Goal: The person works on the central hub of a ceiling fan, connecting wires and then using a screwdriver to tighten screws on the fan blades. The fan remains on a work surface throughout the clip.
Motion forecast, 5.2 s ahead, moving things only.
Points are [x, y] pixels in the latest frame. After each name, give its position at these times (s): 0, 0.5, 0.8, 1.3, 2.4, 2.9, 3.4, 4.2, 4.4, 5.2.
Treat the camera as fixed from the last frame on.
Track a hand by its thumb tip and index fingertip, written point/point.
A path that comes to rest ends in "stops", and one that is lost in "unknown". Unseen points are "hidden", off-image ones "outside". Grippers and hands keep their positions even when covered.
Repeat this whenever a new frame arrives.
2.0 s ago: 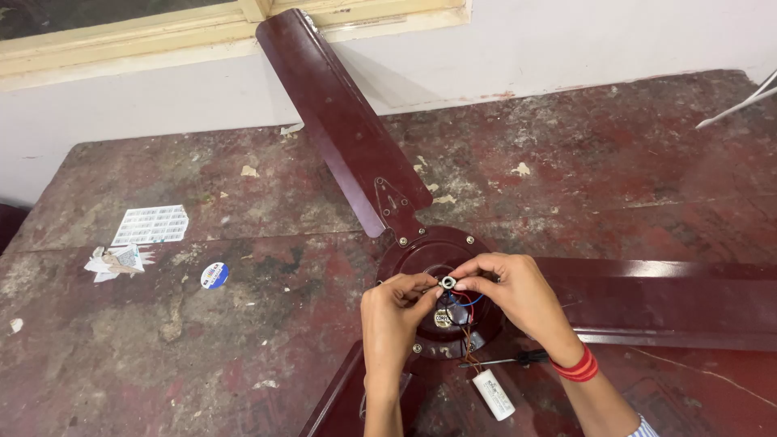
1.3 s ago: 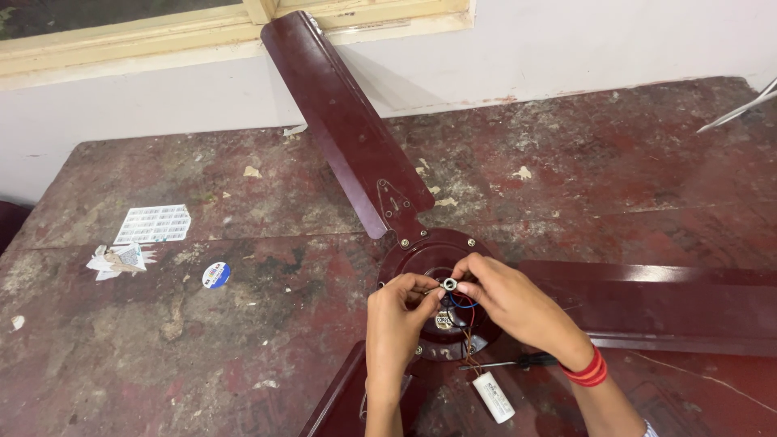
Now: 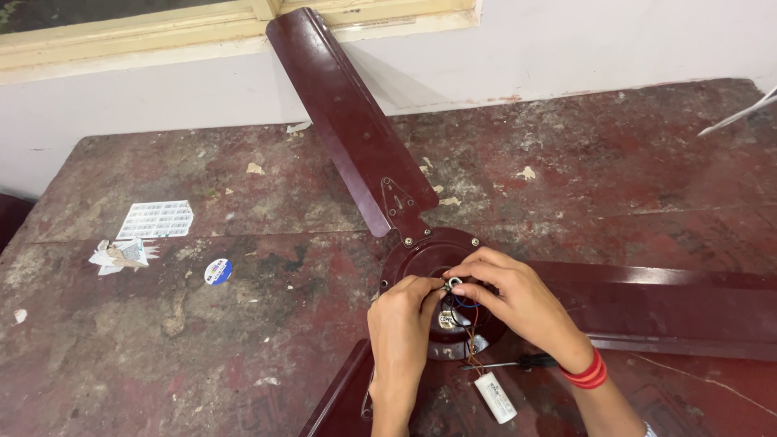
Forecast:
left hand: [440, 291]/[438, 281] [434, 290]/[437, 280] [433, 293]/[431, 282] [429, 296]/[424, 287] [428, 296]/[424, 291] [433, 299]/[429, 296] [435, 300]/[430, 296] [433, 301]/[428, 293] [434, 300]/[428, 293] [463, 329]/[447, 322]
right hand: [459, 288]/[450, 272] [453, 292]/[451, 277] [456, 291]/[446, 275] [458, 303]/[439, 273] [450, 300]/[444, 283] [452, 303]/[439, 280] [452, 297]/[441, 279] [478, 346]/[493, 341] [475, 348]/[484, 340] [487, 355]/[488, 347]

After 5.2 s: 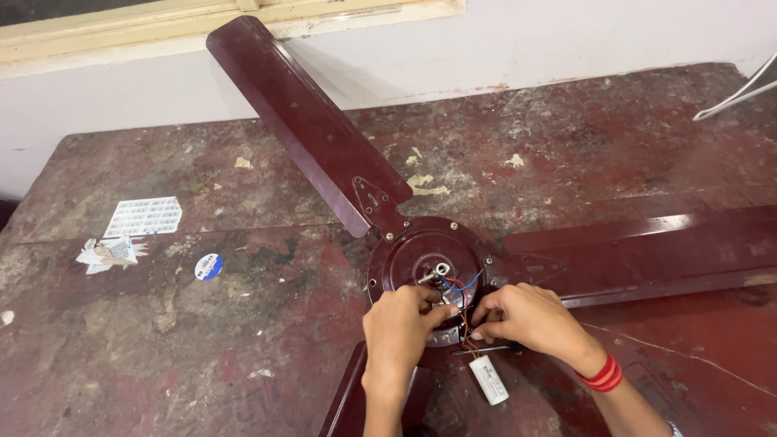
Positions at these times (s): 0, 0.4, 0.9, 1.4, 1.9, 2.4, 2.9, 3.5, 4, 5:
left hand: [452, 310]/[437, 304] [430, 309]/[423, 307] [428, 305]/[418, 302] [430, 312]/[413, 308] [454, 318]/[456, 316] [426, 309]/[432, 307] [423, 304]/[426, 292] [442, 302]/[435, 294] [447, 327]/[452, 304] [458, 322]/[456, 309]
right hand: [476, 334]/[477, 328] [475, 331]/[487, 319] [466, 341]/[473, 329] [478, 329]/[487, 322] [463, 327]/[476, 318] [465, 320]/[479, 314] [464, 317]/[478, 311] [473, 327]/[478, 321] [475, 324]/[480, 318] [473, 326]/[473, 312]

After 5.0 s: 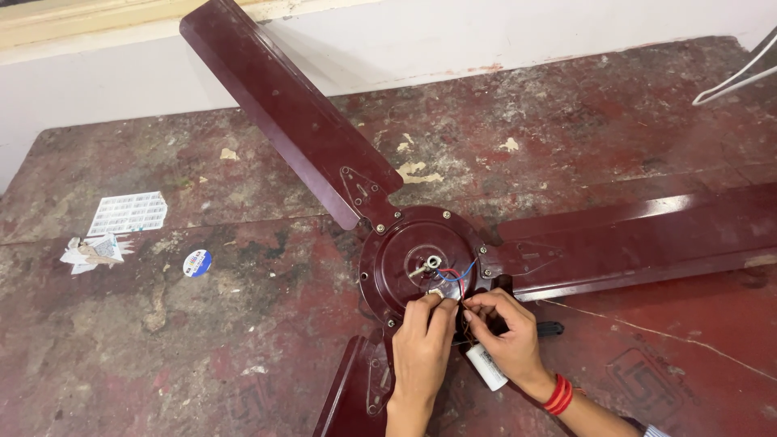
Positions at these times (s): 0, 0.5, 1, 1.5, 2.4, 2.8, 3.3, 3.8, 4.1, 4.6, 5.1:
left hand: [454, 312]/[450, 299] [451, 311]/[444, 301] [468, 316]/[463, 303] [459, 312]/[458, 296] [454, 313]/[455, 302] [453, 315]/[455, 306] [453, 322]/[452, 303] [456, 330]/[463, 316] [444, 322]/[453, 314] stops
right hand: [469, 315]/[469, 301] [468, 316]/[469, 302] [468, 317]/[469, 303] [469, 314]/[470, 303] [470, 317]/[468, 305] [469, 319]/[465, 309] [467, 317]/[467, 314] [465, 324]/[468, 317] [461, 326]/[466, 315] [461, 329]/[477, 311] [461, 328]/[465, 318]

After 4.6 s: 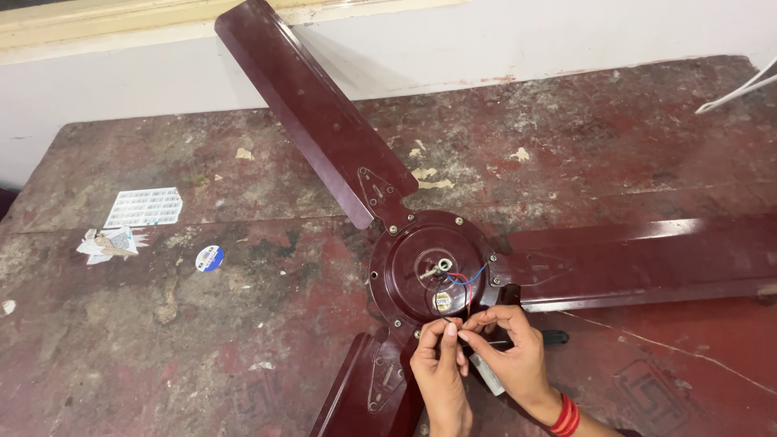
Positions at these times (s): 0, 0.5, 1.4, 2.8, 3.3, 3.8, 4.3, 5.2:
right hand: [467, 333]/[484, 316] [467, 333]/[471, 323] [464, 333]/[467, 320] [467, 331]/[475, 323] [466, 328]/[472, 319] [462, 328]/[465, 318] stops

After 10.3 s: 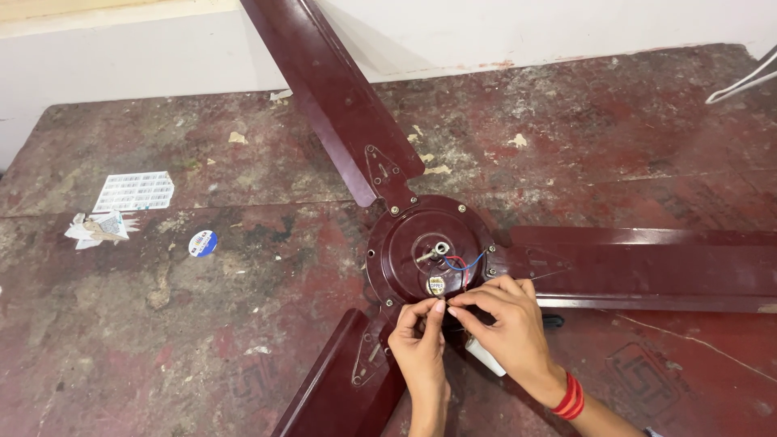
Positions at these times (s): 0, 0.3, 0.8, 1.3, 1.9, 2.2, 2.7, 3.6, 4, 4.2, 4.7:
white capacitor with wires: [486, 356] [485, 358] [483, 355] [481, 357] [480, 355] [481, 359] [484, 353] [482, 350] [485, 345] [485, 345] [484, 337]
black-handled screwdriver: [551, 320] [551, 320] [551, 320] [551, 320] [551, 320] [551, 320] [551, 320] [551, 320] [551, 320] [499, 318] [507, 309]
left hand: [441, 303]/[443, 302] [443, 304]/[445, 303] [439, 303]/[444, 305] [442, 304]/[448, 305] [440, 303]/[446, 306] [446, 305]/[449, 307] [431, 303]/[445, 300] [434, 302]/[438, 298] [381, 309]/[430, 316] [404, 309]/[437, 325] [506, 364]/[497, 348]
right hand: [453, 313]/[457, 300] [452, 312]/[456, 302] [454, 312]/[457, 298] [451, 309]/[457, 299] [452, 309]/[456, 301] [452, 310]/[456, 301] [453, 310]/[466, 297] [482, 301]/[489, 280] [502, 320]/[497, 304] [507, 321]/[505, 308] [513, 322]/[520, 311]

